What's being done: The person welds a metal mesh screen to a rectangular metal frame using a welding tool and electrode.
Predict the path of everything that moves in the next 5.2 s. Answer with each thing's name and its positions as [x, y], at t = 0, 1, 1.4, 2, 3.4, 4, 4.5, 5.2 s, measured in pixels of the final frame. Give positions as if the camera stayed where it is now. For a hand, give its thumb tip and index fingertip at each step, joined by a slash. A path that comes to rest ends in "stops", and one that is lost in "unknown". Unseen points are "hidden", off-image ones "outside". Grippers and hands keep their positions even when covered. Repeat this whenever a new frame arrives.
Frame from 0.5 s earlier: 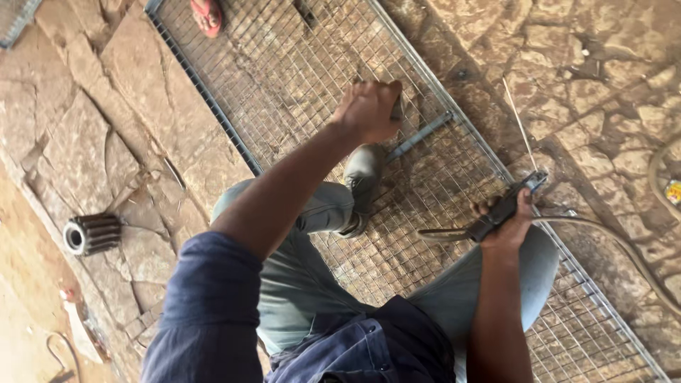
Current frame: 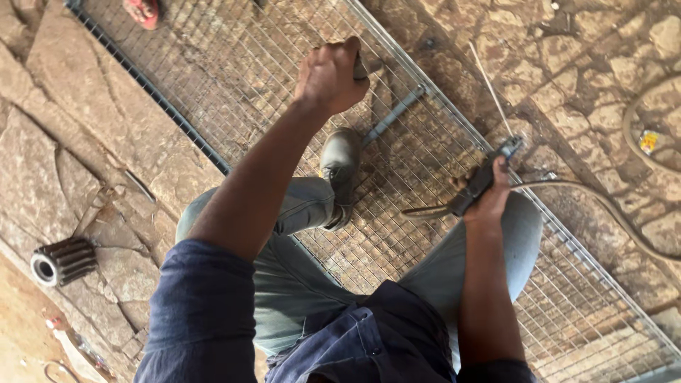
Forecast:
black and blue electrode holder with welding rod: [484, 179] [476, 179] [440, 199] [434, 197] [426, 201] [431, 201] [436, 204] [422, 196]
small metal hammer: [362, 67] [388, 55] [391, 61] [396, 57] [415, 75] [417, 72] stops
left hand: [355, 74]/[352, 56] [406, 54]/[376, 34] [417, 61]/[378, 42] [424, 59]/[385, 41] [417, 76]/[406, 54] [417, 76]/[407, 55] [416, 71]/[409, 34] [416, 68]/[408, 52]
right hand: [502, 160]/[484, 161] [485, 167]/[477, 168] [419, 193]/[435, 191] [412, 193]/[425, 194] [403, 201]/[417, 196] [406, 201]/[422, 197] [428, 197]/[427, 191] [398, 200]/[418, 193]

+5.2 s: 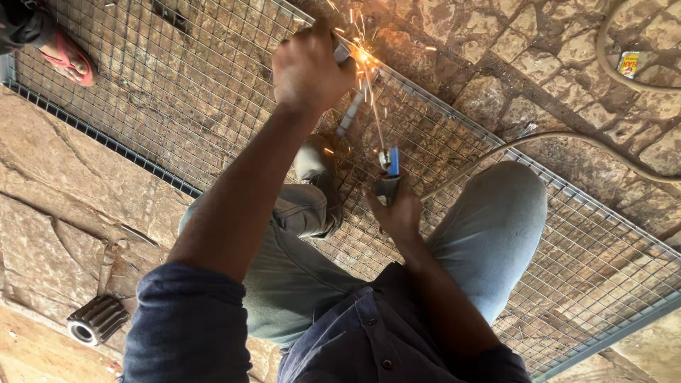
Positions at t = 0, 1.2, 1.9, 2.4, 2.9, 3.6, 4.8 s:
black and blue electrode holder with welding rod: [388, 179] [394, 170] [394, 167] [404, 169] [406, 172] [404, 172] [417, 152]
small metal hammer: [342, 52] hidden hidden [340, 46] [338, 46] [246, 28] [326, 56]
left hand: [340, 53]/[326, 38] [340, 51]/[320, 42] [334, 51]/[322, 42] [334, 46]/[323, 31] [334, 45]/[323, 33] [246, 29]/[225, 17] [331, 58]/[309, 45]
right hand: [366, 188]/[384, 177] [370, 181]/[387, 169] [370, 177]/[386, 166] [378, 175]/[393, 165] [376, 177]/[396, 165] [377, 180]/[394, 168] [389, 163]/[404, 152]

